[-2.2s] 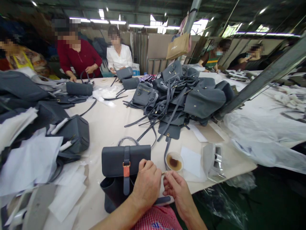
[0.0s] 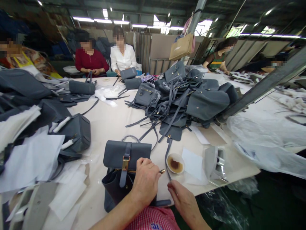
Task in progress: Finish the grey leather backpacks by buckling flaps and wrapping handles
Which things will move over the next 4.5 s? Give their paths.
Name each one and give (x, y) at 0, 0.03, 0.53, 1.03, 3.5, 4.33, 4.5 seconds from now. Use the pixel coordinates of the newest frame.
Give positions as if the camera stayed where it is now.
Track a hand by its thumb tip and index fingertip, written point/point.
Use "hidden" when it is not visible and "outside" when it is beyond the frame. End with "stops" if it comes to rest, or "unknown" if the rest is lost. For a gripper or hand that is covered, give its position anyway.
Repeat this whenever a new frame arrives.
grey leather backpack: (126, 170) (126, 170) (125, 175) (125, 178) (166, 150) hidden hidden
left hand: (158, 172)/(158, 180) (158, 172)/(158, 180) (156, 184)/(165, 185) (126, 143)/(126, 145) (201, 225)/(225, 226) (247, 212)/(243, 204) (239, 207)/(237, 198)
right hand: (169, 186)/(168, 189) (170, 185)/(167, 186) (165, 183)/(158, 166) (153, 203)/(149, 186) unknown

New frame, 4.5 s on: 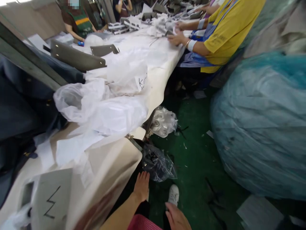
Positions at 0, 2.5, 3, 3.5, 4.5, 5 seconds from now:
bundle of grey leather strap tags: (157, 164) (155, 162) (156, 158) (156, 162) (158, 174) (137, 202)
left hand: (148, 190)/(149, 174) (152, 163)/(154, 162) (152, 162)/(153, 161) (151, 167)/(153, 165) (156, 184)/(158, 177) outside/(143, 221)
right hand: (167, 207)/(164, 201) (157, 164)/(158, 164) (156, 163)/(160, 164) (158, 167)/(160, 167) (167, 183)/(172, 182) unknown

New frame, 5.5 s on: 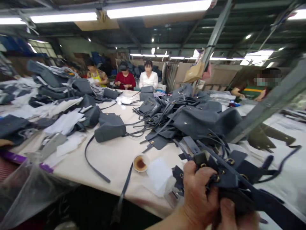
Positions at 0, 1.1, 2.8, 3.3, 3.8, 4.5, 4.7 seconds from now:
grey leather backpack: (110, 128) (110, 128) (97, 128) (96, 129) (102, 136) (107, 158) (105, 160)
bundle of grey leather strap tags: (220, 179) (128, 140) (115, 123) stops
left hand: (212, 185)/(216, 179) (113, 135)/(117, 133) (78, 109)/(76, 113) (76, 111)/(76, 115) (70, 127)/(75, 126) (99, 134)/(100, 131) (99, 135)/(100, 133)

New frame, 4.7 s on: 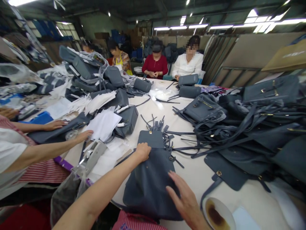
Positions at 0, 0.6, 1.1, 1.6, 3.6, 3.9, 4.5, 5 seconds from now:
grey leather backpack: (151, 179) (149, 183) (148, 182) (149, 185) (145, 178) (148, 174) (158, 170) (157, 179)
grey leather strap tag with gold ring: hidden hidden hidden hidden hidden hidden (206, 148) (176, 177)
left hand: (151, 155)/(151, 150) (146, 160)/(147, 155) (149, 158)/(150, 161) (144, 155)/(146, 157) (144, 148)/(143, 154) (141, 146)/(137, 153) (152, 138)/(150, 145) (148, 142)/(151, 148)
right hand: (168, 188)/(168, 175) (163, 200)/(157, 188) (168, 189)/(163, 180) (150, 170)/(151, 169) unknown

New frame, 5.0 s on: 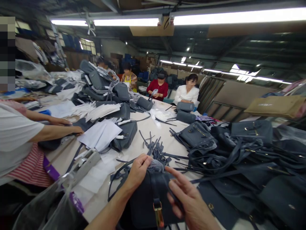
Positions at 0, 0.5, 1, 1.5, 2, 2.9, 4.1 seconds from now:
grey leather backpack: (152, 199) (146, 206) (144, 213) (144, 213) (144, 213) (144, 213) (147, 211)
grey leather strap tag with gold ring: (175, 195) (155, 184) (154, 201) (145, 191) (147, 188) (148, 187) (145, 198)
left hand: (150, 158)/(152, 165) (149, 166)/(149, 166) (152, 191)/(159, 194) (146, 198)/(144, 194) (148, 196)/(144, 193) (151, 207)/(151, 195) (145, 179)/(144, 186)
right hand: (171, 183)/(167, 173) (152, 172)/(161, 169) (154, 205)/(153, 196) (150, 200)/(149, 187) (150, 195)/(150, 181) (151, 193)/(156, 193) (147, 214)/(155, 217)

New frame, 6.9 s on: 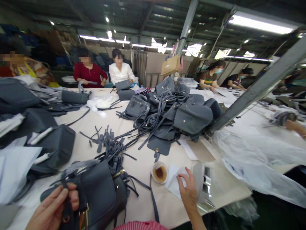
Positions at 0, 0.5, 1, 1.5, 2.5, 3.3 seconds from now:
grey leather backpack: hidden (75, 226) outside (71, 228) stops
grey leather strap tag with gold ring: hidden (60, 229) (52, 229) outside outside (62, 229)
translucent white wrapping sheet: (176, 180) (85, 205) (77, 216) (63, 228) outside outside
right hand: (179, 177)/(178, 178) (93, 189)/(87, 192) (76, 201)/(92, 184) (63, 208)/(74, 196) (60, 203)/(68, 203) (50, 222)/(69, 193)

